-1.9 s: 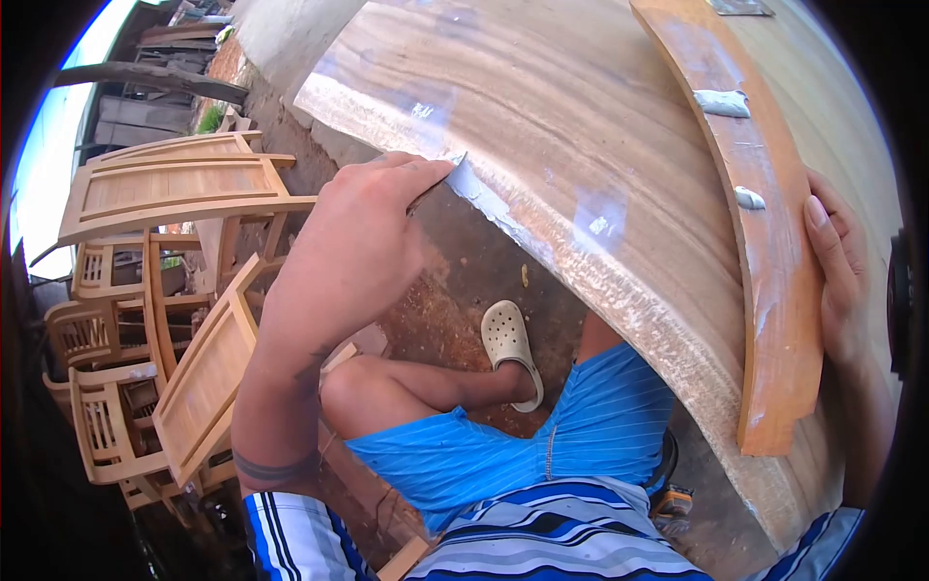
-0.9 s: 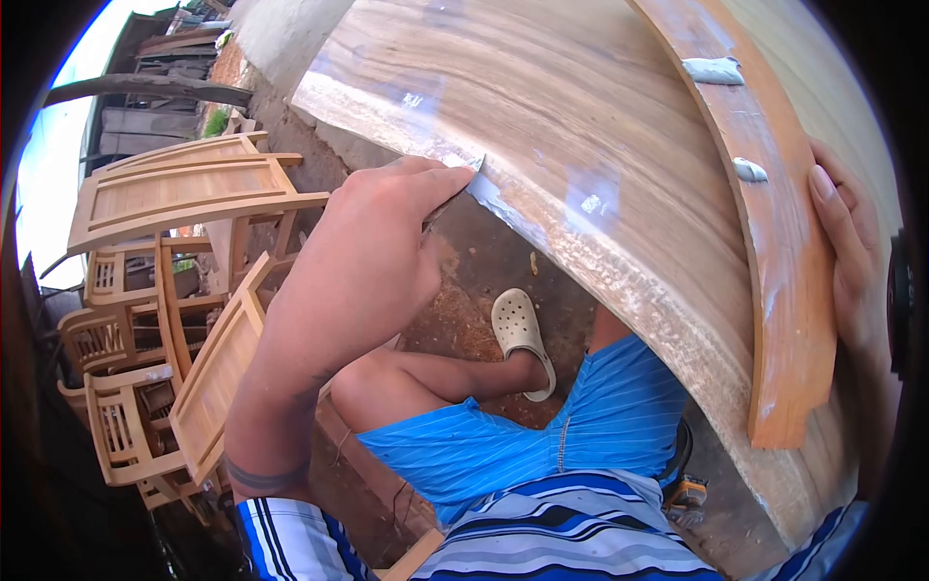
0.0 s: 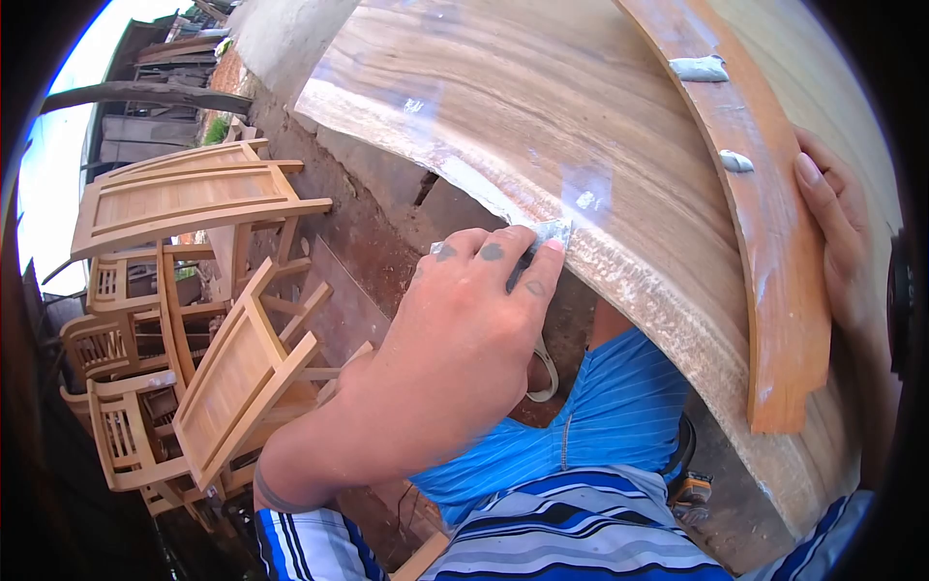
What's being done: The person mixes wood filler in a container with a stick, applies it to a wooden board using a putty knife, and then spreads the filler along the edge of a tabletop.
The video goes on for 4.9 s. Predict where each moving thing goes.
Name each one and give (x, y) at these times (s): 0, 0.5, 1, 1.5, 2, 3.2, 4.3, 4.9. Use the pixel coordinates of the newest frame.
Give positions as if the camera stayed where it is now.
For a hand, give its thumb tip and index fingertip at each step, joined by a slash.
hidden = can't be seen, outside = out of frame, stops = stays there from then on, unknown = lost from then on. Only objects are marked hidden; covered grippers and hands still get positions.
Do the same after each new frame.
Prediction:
square metal putty scraper: (543, 237) (385, 282) (375, 311) (436, 365) (356, 184) (422, 228) (441, 235) (474, 260)
curved wooden board with filler: (759, 182) (759, 174) (738, 194) (503, 238) (773, 172) stops
left hand: (493, 319)/(566, 253) (364, 307)/(349, 243) (357, 339)/(336, 281) (490, 428)/(487, 438) (364, 239)/(363, 178) (415, 268)/(419, 203) (440, 263)/(423, 200) (496, 301)/(493, 244)
right hand: (805, 157)/(774, 129) (805, 152)/(762, 125) (789, 168)/(736, 168) (564, 174)/(533, 179) (818, 178)/(788, 153) (815, 179)/(788, 149) (811, 173)/(780, 144) (816, 178)/(789, 148)

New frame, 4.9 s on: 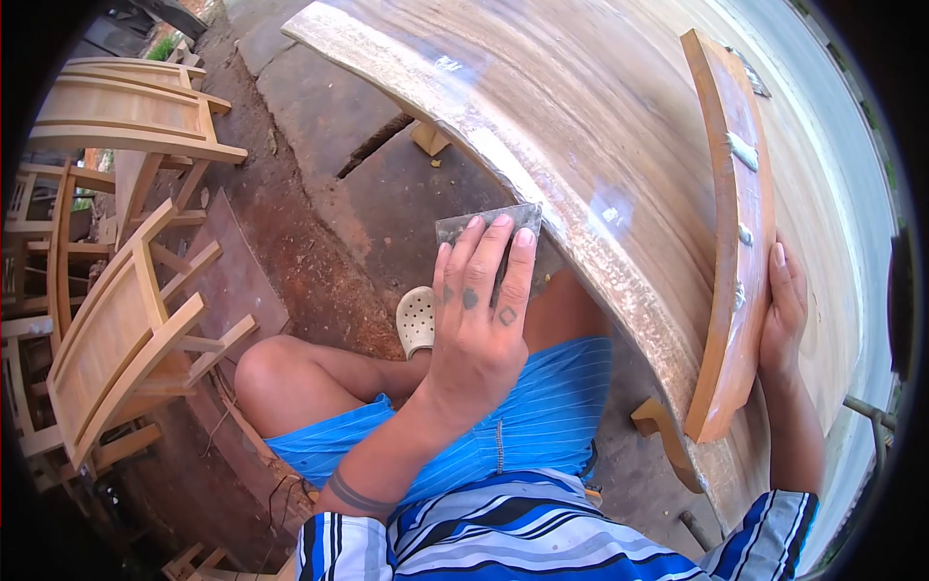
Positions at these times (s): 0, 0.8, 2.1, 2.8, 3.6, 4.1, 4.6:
square metal putty scraper: (488, 240) (481, 239) (476, 215) (668, 298) (471, 270) (496, 248) (466, 237)
curved wooden board with filler: (743, 232) (743, 233) (741, 233) (734, 257) (733, 247) stops
left hand: (492, 289)/(525, 228) (501, 289)/(524, 228) (467, 251)/(474, 182) (636, 364)/(706, 320) (466, 299)/(468, 230) (504, 283)/(500, 235) (484, 300)/(518, 228)

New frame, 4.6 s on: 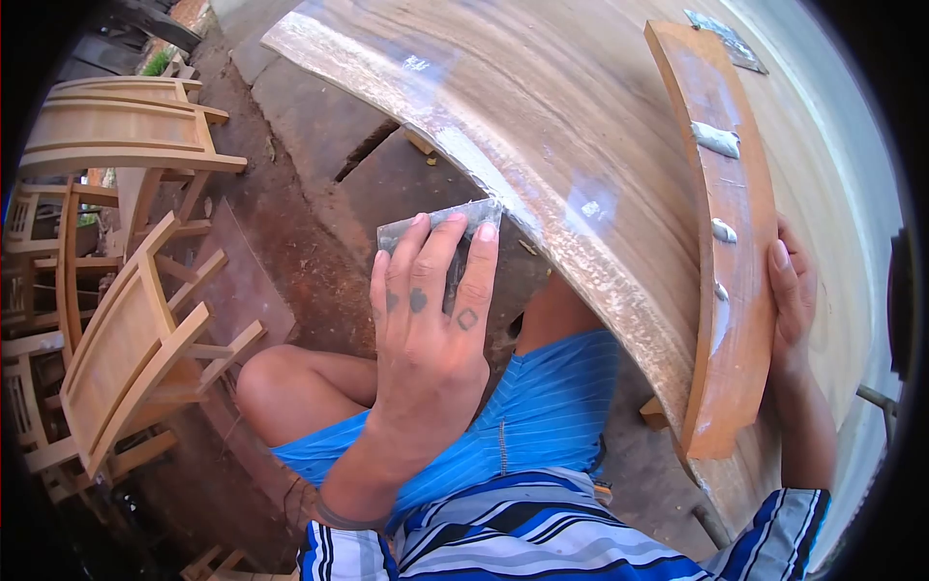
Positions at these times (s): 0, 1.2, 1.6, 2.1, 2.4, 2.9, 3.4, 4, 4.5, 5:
square metal putty scraper: (438, 240) (490, 258) (417, 240) (416, 210) (404, 209) (394, 193) (417, 217) (481, 215) (466, 233) (417, 204)
left hand: (462, 302)/(489, 227) (500, 309)/(505, 252) (456, 294)/(476, 241) (460, 270)/(479, 220) (438, 272)/(460, 216) (428, 239)/(451, 193) (456, 262)/(474, 223) (381, 272)/(478, 218) (366, 285)/(459, 236) (453, 278)/(480, 229)

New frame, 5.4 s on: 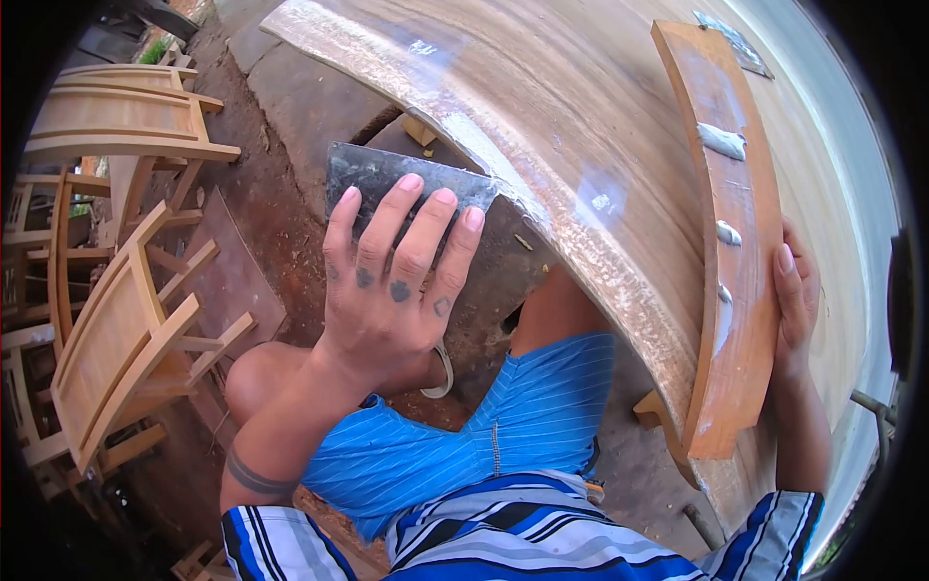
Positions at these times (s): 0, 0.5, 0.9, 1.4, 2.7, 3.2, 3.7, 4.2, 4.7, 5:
square metal putty scraper: (406, 196) (405, 176) (364, 159) (408, 260) (425, 198) (475, 224) (502, 240) (469, 307) (478, 348) (582, 376)
curved wooden board with filler: (736, 232) (737, 231) (739, 233) (742, 232) (745, 236) (748, 234) (745, 237) (747, 236) (738, 244) (694, 263)
left hand: (449, 259)/(471, 212) (444, 220)/(466, 189) (366, 221)/(384, 152) (407, 311)/(389, 211) (416, 249)/(431, 159) (452, 294)/(488, 213) (483, 315)/(517, 239) (461, 353)/(465, 258) (469, 380)/(506, 303) (579, 447)/(637, 431)
right hand: (784, 246)/(748, 212) (783, 248)/(749, 211) (783, 248)/(754, 212) (784, 239)/(749, 209) (788, 248)/(756, 217) (789, 255)/(760, 220) (789, 255)/(759, 221) (788, 252)/(758, 219) (779, 250)/(742, 216) (773, 238)/(705, 193)

